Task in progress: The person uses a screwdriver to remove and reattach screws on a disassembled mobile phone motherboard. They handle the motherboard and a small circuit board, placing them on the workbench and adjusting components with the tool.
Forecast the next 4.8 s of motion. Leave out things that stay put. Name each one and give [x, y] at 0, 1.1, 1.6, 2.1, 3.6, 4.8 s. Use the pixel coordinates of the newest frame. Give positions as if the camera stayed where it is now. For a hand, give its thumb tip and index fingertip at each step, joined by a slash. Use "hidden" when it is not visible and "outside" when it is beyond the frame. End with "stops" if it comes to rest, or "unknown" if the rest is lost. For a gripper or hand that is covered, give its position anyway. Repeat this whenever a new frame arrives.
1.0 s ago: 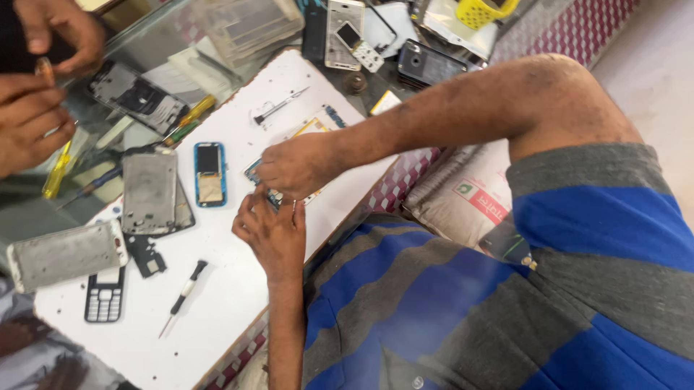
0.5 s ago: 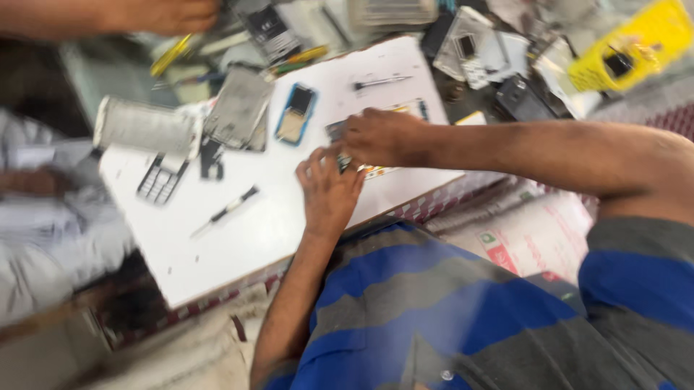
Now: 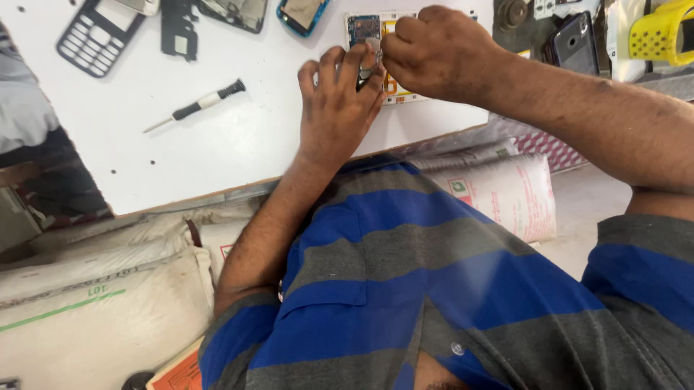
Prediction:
right hand: [408, 67]/[405, 57] [413, 60]/[407, 53] [396, 52]/[405, 47] [411, 60]/[405, 55] [457, 39]/[440, 47] [448, 63]/[486, 32]

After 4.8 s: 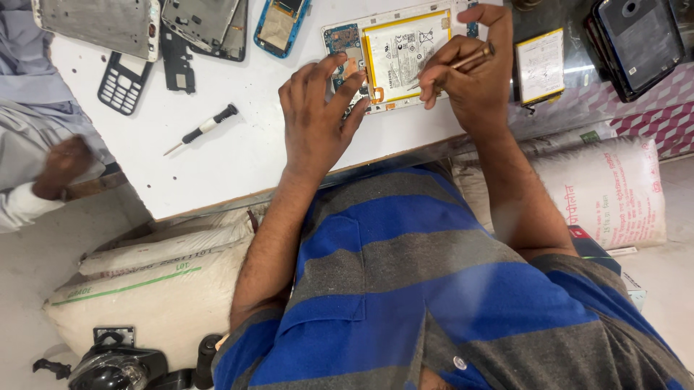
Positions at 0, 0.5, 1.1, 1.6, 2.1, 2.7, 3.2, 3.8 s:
slim copper-colored metal screwdriver: [453, 66] [416, 23] [411, 21] [405, 26] [388, 47] [373, 60] hidden hidden
left hand: [366, 104]/[359, 77] [367, 102]/[352, 60] [361, 105]/[358, 81] [363, 102]/[360, 78] [364, 102]/[359, 78] [365, 101]/[359, 78] [368, 102]/[364, 81] [373, 102]/[368, 89]
right hand: [425, 65]/[465, 24] [396, 30]/outside [396, 27]/outside [391, 30]/outside [381, 50]/[387, 17] [367, 59]/[363, 35] [381, 74]/[392, 71] [403, 68]/[408, 64]

